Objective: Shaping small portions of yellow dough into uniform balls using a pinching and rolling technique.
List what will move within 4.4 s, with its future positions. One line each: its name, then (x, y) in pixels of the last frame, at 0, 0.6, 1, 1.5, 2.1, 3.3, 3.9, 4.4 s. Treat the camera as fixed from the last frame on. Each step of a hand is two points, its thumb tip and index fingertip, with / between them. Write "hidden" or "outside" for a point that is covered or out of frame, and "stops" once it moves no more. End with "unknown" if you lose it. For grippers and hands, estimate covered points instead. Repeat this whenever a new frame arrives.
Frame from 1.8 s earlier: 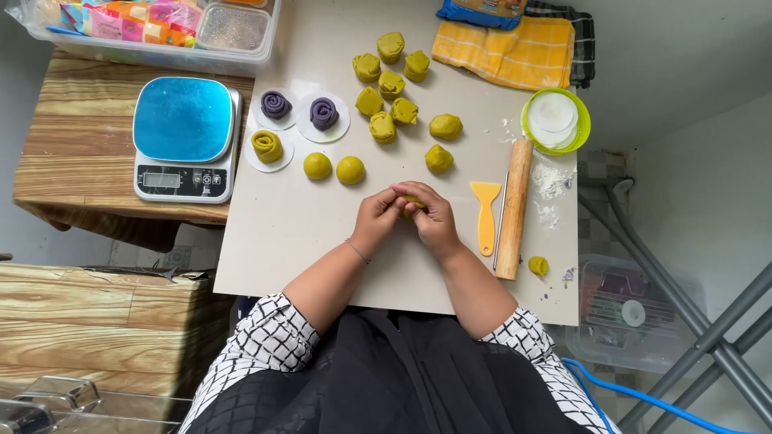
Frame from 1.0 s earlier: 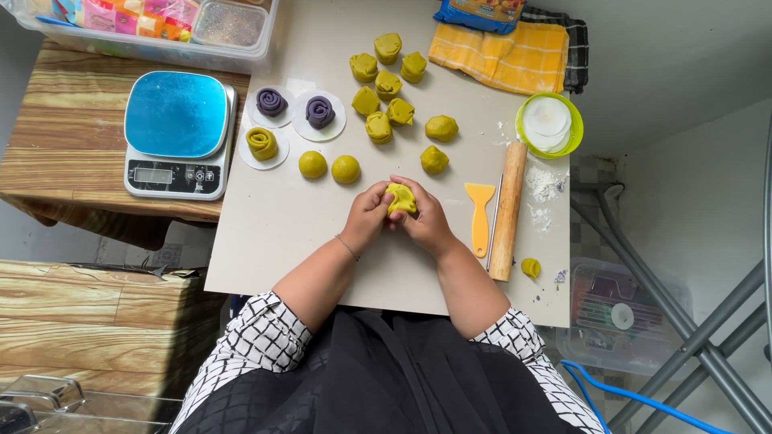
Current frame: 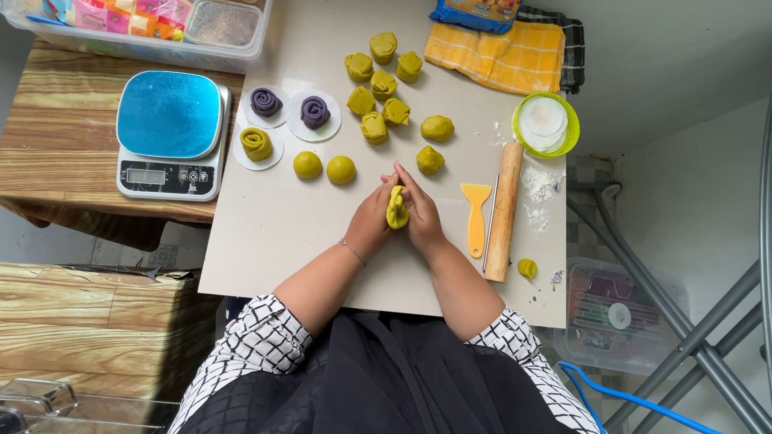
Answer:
yellow dough portion: (397, 207) (407, 194) (395, 189) (411, 213) (413, 197) (409, 195) (401, 194) (406, 202)
left hand: (402, 209)/(398, 172) (411, 199)/(403, 172) (397, 197)/(390, 170) (410, 220)/(405, 220) (425, 216)/(413, 183) (395, 198)/(411, 193) (404, 206)/(404, 189) (397, 194)/(408, 206)
right hand: (406, 191)/(396, 164) (401, 199)/(404, 176) (392, 214)/(397, 163) (416, 214)/(380, 183) (421, 180)/(404, 161) (399, 196)/(390, 181) (423, 194)/(393, 166) (393, 202)/(384, 186)

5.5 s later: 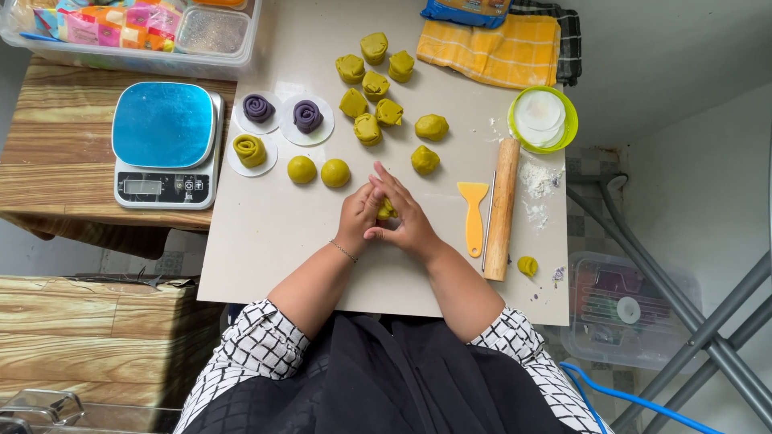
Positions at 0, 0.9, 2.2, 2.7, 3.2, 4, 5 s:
yellow dough portion: (386, 209) (401, 195) (394, 222) (406, 212) (398, 214) (408, 212) (397, 210)
left hand: (378, 188)/(385, 202) (393, 198)/(401, 187) (400, 231)/(396, 225) (395, 230)/(400, 200) (393, 219)/(393, 211) (407, 227)/(407, 194) (395, 212)/(395, 215)
right hand: (360, 238)/(370, 178) (421, 211)/(391, 170) (374, 223)/(376, 188) (393, 208)/(391, 186) (405, 202)/(394, 200) (421, 190)/(415, 213) (400, 199)/(406, 215)

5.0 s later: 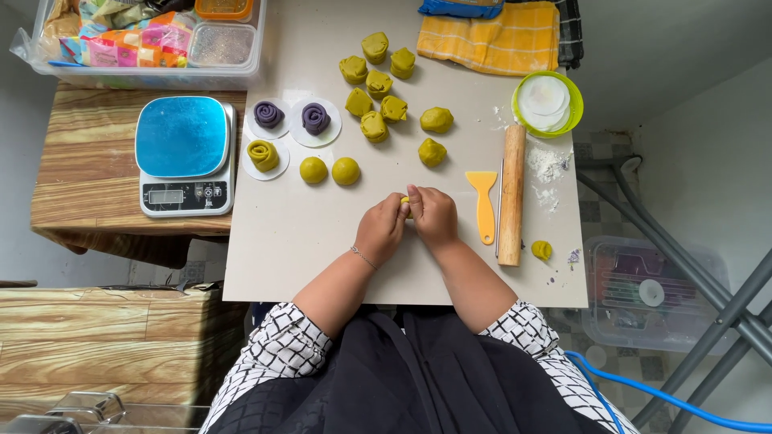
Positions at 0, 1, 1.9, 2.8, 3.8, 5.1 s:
yellow dough portion: (407, 203) (396, 189) (418, 192) (402, 198) (405, 192) (395, 196)
left hand: (405, 204)/(406, 207) (384, 194)/(383, 169) (413, 236)/(411, 172) (405, 202)/(409, 175) (403, 200)/(400, 183) (386, 195)/(387, 197)
right hand: (409, 191)/(416, 207) (407, 201)/(409, 162) (406, 195)/(402, 174) (395, 204)/(394, 202) (413, 188)/(405, 173) (391, 204)/(395, 184)

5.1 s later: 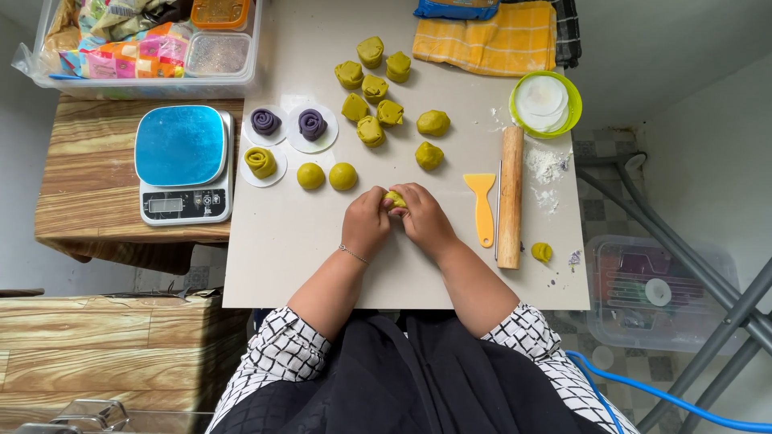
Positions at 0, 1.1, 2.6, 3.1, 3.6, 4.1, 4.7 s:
yellow dough portion: (394, 200) (406, 196) (400, 232) (408, 230) stops
left hand: (385, 200)/(386, 201) (404, 203)/(399, 176) (390, 234)/(393, 224) (400, 236)/(407, 212) (401, 233)/(400, 222) (410, 230)/(407, 230) (403, 228)/(397, 226)
right hand: (390, 209)/(394, 189) (391, 212)/(398, 180) (405, 243)/(401, 230) (419, 233)/(409, 223) (403, 242)/(407, 215) (420, 229)/(414, 227) (401, 244)/(410, 211)

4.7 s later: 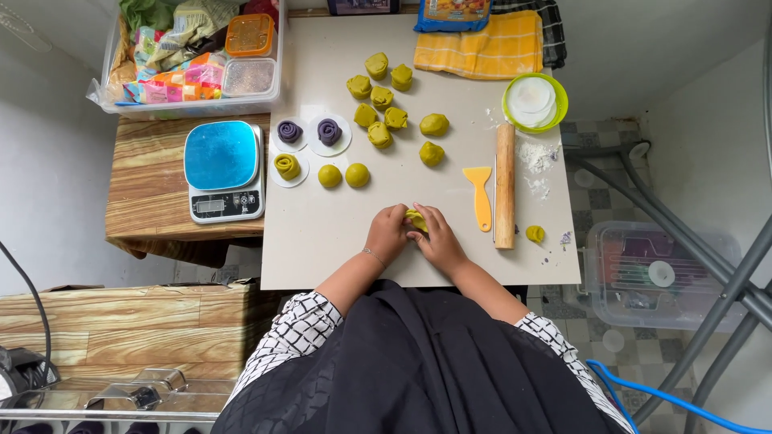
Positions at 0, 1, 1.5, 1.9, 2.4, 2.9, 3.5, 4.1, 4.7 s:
left hand: (411, 220)/(406, 219) (358, 230)/(344, 208) stops
right hand: (410, 233)/(416, 204) (396, 231)/(406, 198) (413, 219)/(407, 201) (415, 225)/(412, 204) (420, 240)/(413, 222) (406, 230)/(396, 217) (404, 221)/(398, 201) (408, 223)/(397, 210) (414, 221)/(410, 201)

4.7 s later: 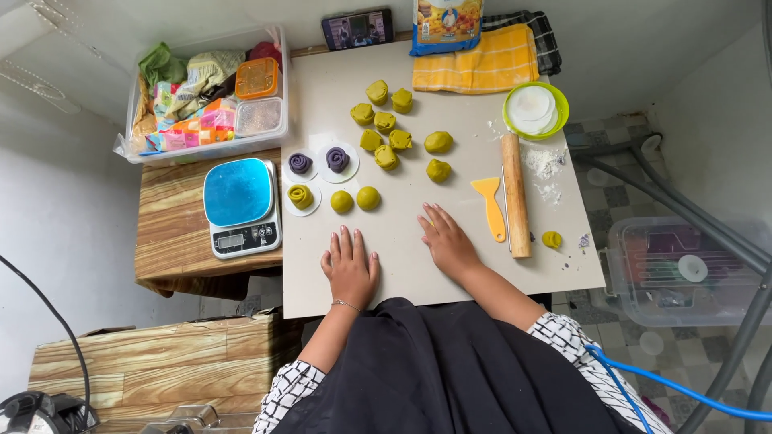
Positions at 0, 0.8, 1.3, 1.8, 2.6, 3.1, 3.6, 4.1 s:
yellow dough portion: hidden hidden hidden (441, 234) (441, 241) (441, 245) (442, 252) (434, 237)
right hand: (426, 237)/(421, 218) (415, 250)/(408, 231) (416, 228)/(413, 214) (441, 240)/(438, 221) (431, 236)/(431, 217) (446, 251)/(437, 231) (449, 265)/(437, 241) (426, 269)/(434, 212)

